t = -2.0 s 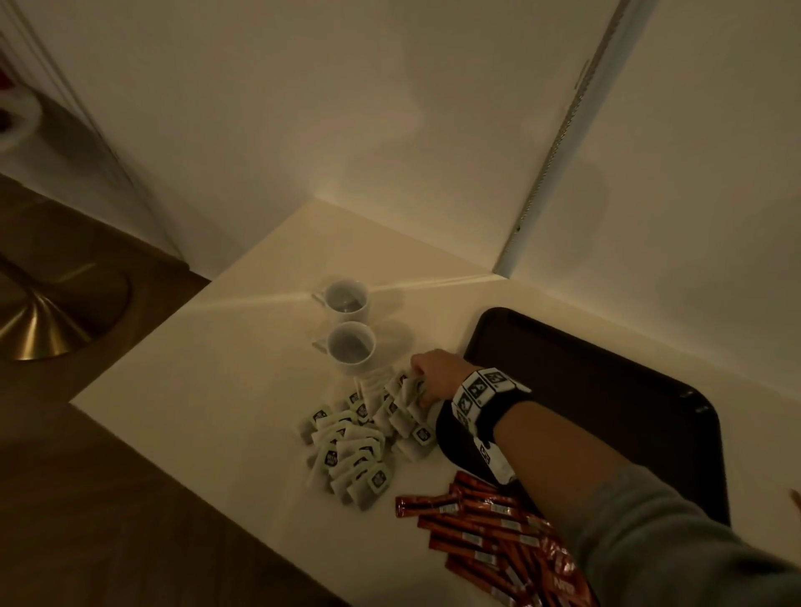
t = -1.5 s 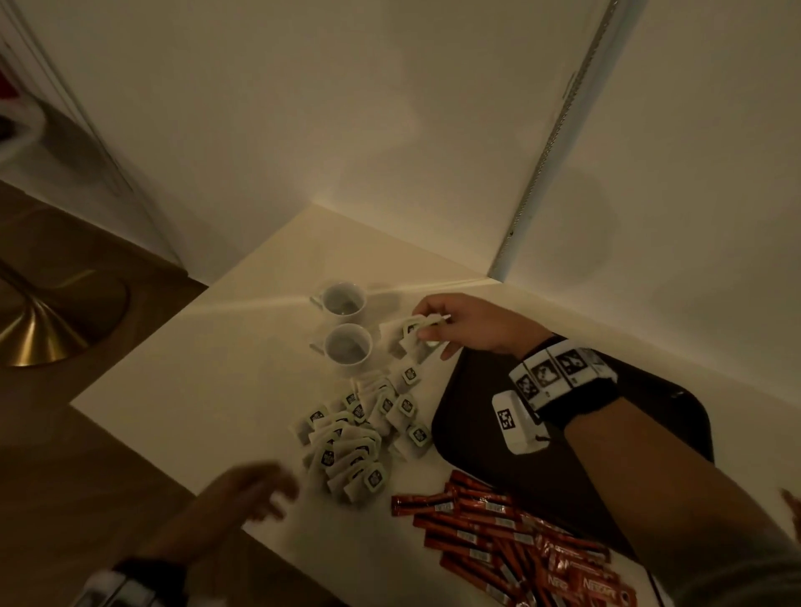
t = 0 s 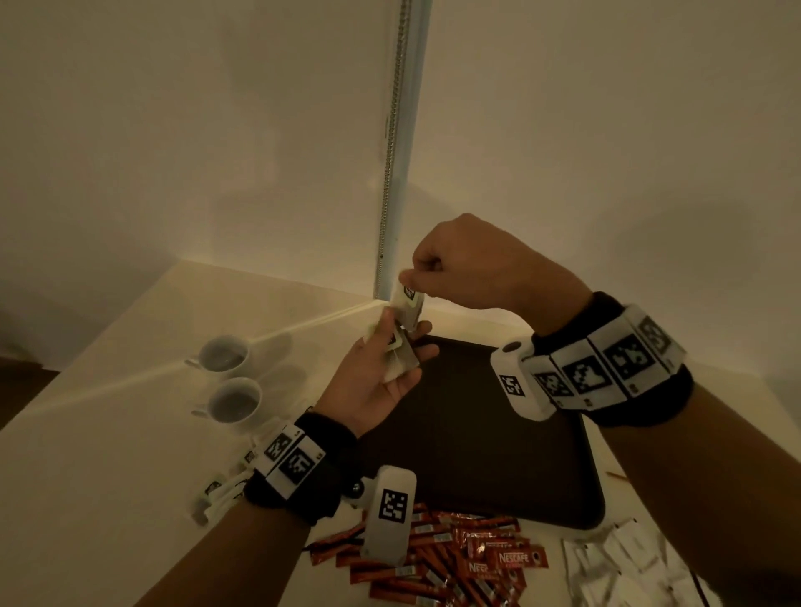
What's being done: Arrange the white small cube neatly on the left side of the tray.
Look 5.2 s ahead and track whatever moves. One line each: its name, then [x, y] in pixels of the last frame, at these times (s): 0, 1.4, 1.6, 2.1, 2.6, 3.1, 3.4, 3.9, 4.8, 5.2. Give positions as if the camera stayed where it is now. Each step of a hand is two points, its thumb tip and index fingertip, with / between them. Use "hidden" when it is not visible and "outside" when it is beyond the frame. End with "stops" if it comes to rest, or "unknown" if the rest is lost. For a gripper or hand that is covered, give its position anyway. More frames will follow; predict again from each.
white tea bag: [408, 304] [389, 300] [377, 287] [386, 288] [388, 326] [391, 344] [391, 339] [385, 324] stops
white tea bag: hidden hidden hidden hidden [314, 334] [301, 328] [310, 334] [337, 309] [348, 256] [351, 261]
left hand: [390, 308]/[414, 306] [392, 313]/[395, 299] [380, 304]/[383, 290] [388, 306]/[387, 291] [292, 303]/[331, 312] [264, 298]/[327, 312] [276, 303]/[337, 319] [306, 278]/[355, 290] [350, 271]/[357, 261] [354, 278]/[359, 270]
right hand: [398, 272]/[433, 293] [378, 290]/[375, 286] [372, 277]/[381, 278] [380, 279]/[382, 271] [393, 312]/[385, 309] [397, 331]/[394, 331] [400, 325]/[396, 323] [339, 305]/[336, 290] [352, 234]/[343, 229] [347, 237]/[336, 227]

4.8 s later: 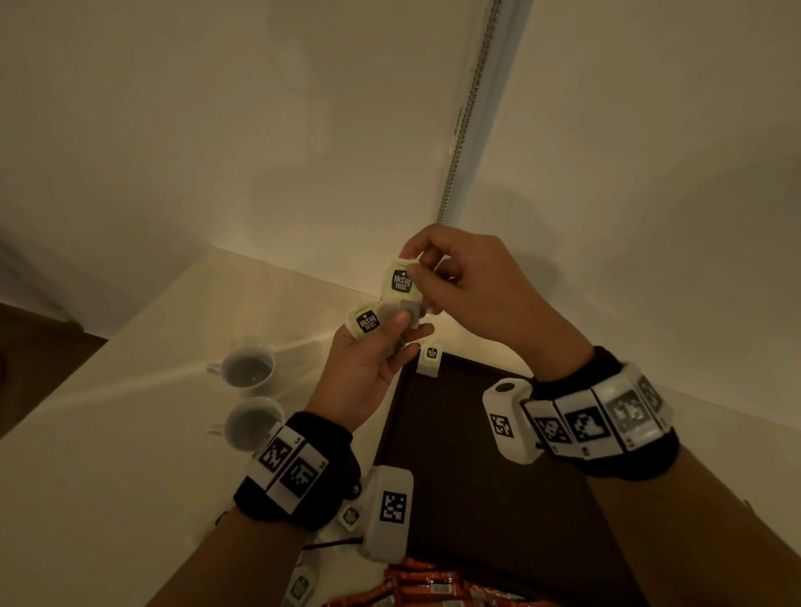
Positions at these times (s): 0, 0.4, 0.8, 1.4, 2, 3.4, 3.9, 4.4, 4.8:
white tea bag: [402, 290] [405, 297] [411, 297] [442, 383] [452, 364] stops
white tea bag: [367, 322] [372, 329] [377, 327] [341, 338] [348, 343] [409, 312] [423, 304] [414, 304] [413, 307]
left hand: [403, 312]/[410, 296] [407, 319]/[412, 307] [415, 320]/[422, 308] [319, 299]/[366, 311] [323, 309]/[371, 320] [417, 328]/[422, 312] [427, 329]/[434, 315] [425, 317]/[428, 301] [425, 318]/[433, 304]
right hand: [410, 265]/[399, 257] [402, 269]/[390, 253] [402, 277]/[403, 268] [447, 372]/[445, 368] [461, 355]/[460, 355] [404, 285]/[413, 297] [424, 291]/[440, 292] [446, 297]/[440, 243] [432, 304]/[425, 256]

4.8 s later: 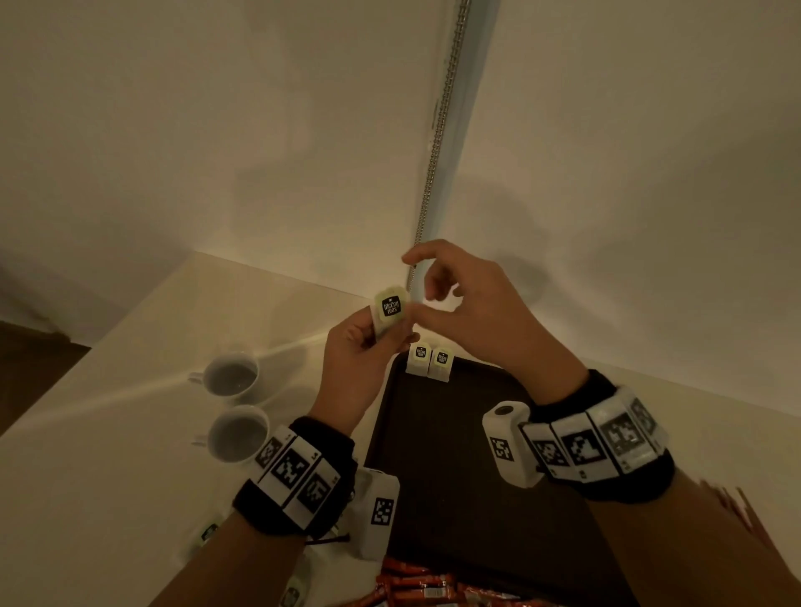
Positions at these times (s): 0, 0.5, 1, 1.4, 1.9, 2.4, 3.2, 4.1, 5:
white tea bag: [392, 309] [400, 299] [425, 309] [461, 389] [462, 369] stops
white tea bag: hidden hidden hidden hidden hidden hidden hidden [332, 532] [314, 394]
left hand: [406, 320]/[413, 305] [406, 321]/[413, 303] [409, 341]/[408, 319] [273, 477]/[288, 469] [231, 572]/[227, 553] [199, 579]/[215, 577] [318, 487]/[311, 466] [280, 421]/[284, 429] [329, 415]/[325, 395]
right hand: [411, 306]/[401, 256] [408, 279]/[410, 278] [436, 293]/[435, 290] [469, 378]/[469, 375] [472, 360]/[472, 359] [346, 440]/[338, 415] [346, 470]/[348, 461] [330, 554]/[313, 516] [317, 379]/[328, 372]

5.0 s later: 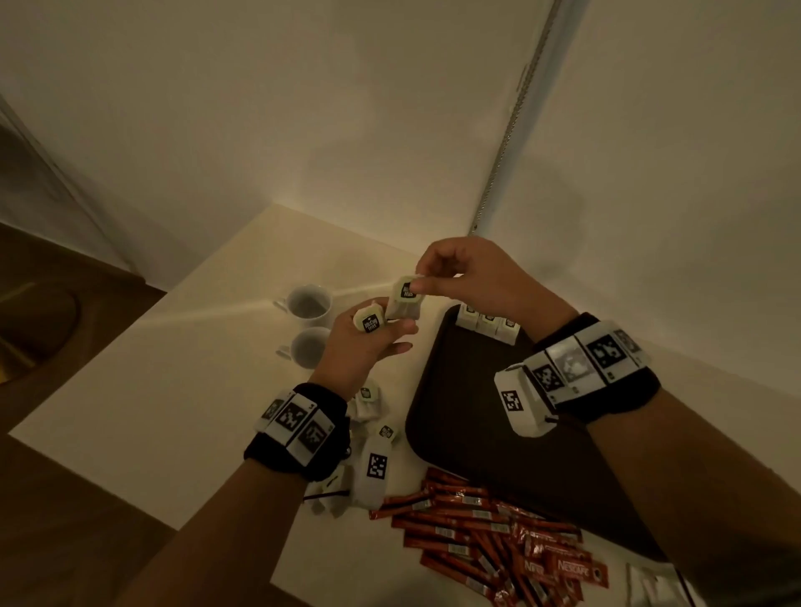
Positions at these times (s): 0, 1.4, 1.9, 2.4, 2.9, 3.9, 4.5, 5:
white tea bag: [404, 298] [454, 256] [458, 258] [472, 265] [476, 254] [465, 323] [476, 304] [476, 304]
white tea bag: [368, 319] [430, 266] [442, 271] [454, 273] [448, 270] [418, 262] [445, 266] [474, 207]
left hand: [410, 321]/[409, 305] [467, 282]/[461, 268] [468, 280]/[468, 268] [480, 284]/[482, 272] [476, 281]/[477, 271] [374, 244]/[434, 267] [407, 242]/[457, 268] [465, 259]/[463, 246]
right hand: [409, 285]/[417, 282] [463, 250]/[479, 248] [481, 269]/[479, 200] [477, 253]/[471, 228] [481, 236]/[475, 231] [474, 311]/[471, 311] [436, 281]/[439, 265] [467, 215]/[470, 215]

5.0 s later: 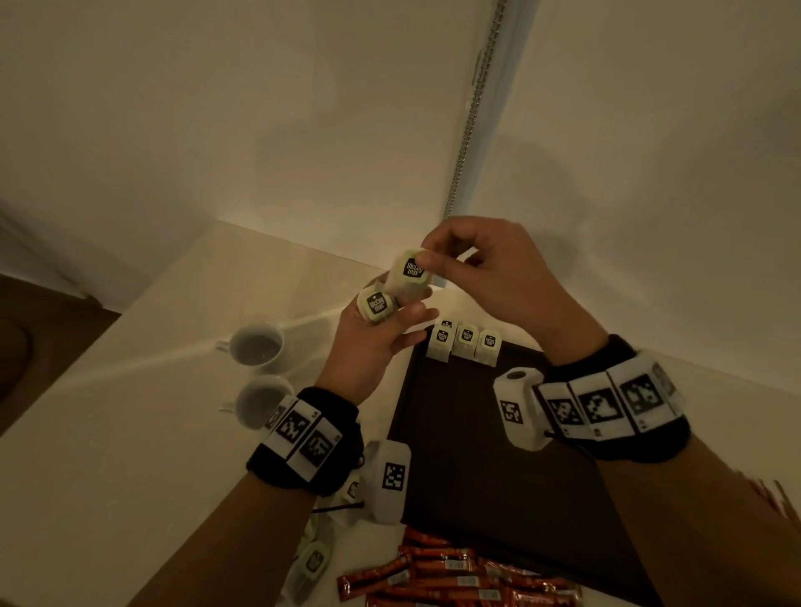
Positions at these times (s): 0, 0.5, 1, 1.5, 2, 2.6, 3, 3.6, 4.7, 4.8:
white tea bag: [408, 274] [429, 280] [439, 291] [472, 330] [462, 361] [463, 351] stops
white tea bag: [376, 304] [404, 318] [388, 313] [371, 327] [376, 324] [395, 327] [426, 287] [431, 268] [489, 376] [488, 368]
left hand: [420, 304]/[419, 284] [429, 303]/[446, 292] [427, 303]/[430, 290] [366, 302]/[386, 305] [354, 292]/[388, 302] [353, 281]/[403, 296] [441, 312]/[439, 281] [445, 297]/[458, 277] [297, 488]/[314, 482] [273, 507]/[285, 494]
right hand: [416, 254]/[421, 252] [416, 250]/[418, 235] [433, 260]/[434, 260] [485, 317]/[479, 312] [474, 349]/[476, 347] [457, 294]/[457, 294] [422, 261]/[423, 263] [417, 225]/[413, 226] [498, 365]/[497, 360] [500, 357]/[501, 354]

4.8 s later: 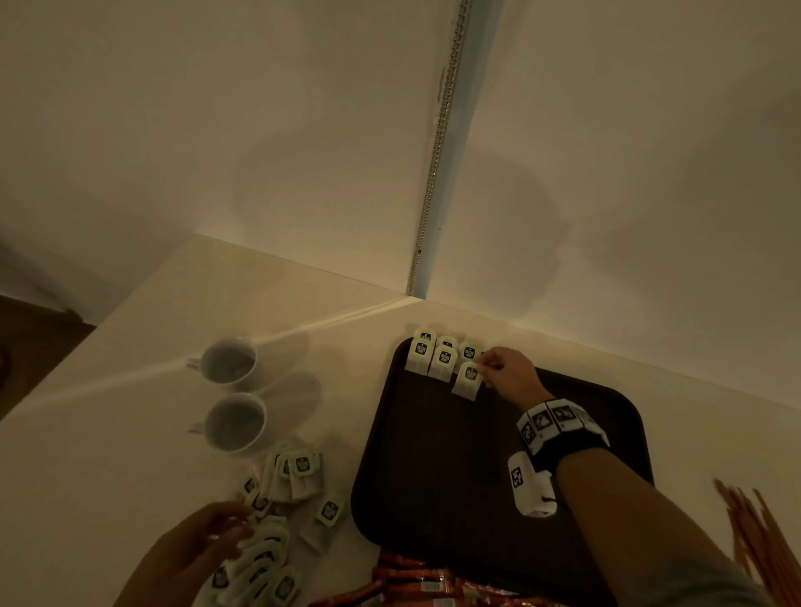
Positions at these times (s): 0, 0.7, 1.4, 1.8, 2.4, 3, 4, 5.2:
white tea bag: hidden hidden [306, 467] [303, 440] [297, 378] [294, 361] [338, 336] [413, 369]
small bunch of white tea bags: [297, 474] [297, 474] [277, 487] [262, 461] [259, 423] [267, 412] [299, 396] [305, 362]
left hand: [239, 532]/[252, 519] [202, 576]/[216, 563] [180, 589]/[183, 570] [286, 488]/[300, 426] [273, 384]/[288, 380] [306, 392]/[316, 372] [330, 368]/[344, 356] [268, 321]/[339, 330]
right hand: [478, 369]/[479, 366] [319, 463]/[318, 431] [287, 493]/[295, 474] [279, 473]/[273, 461] [303, 362]/[316, 352] [276, 316]/[322, 342] [345, 307]/[340, 292] [421, 354]/[422, 353]

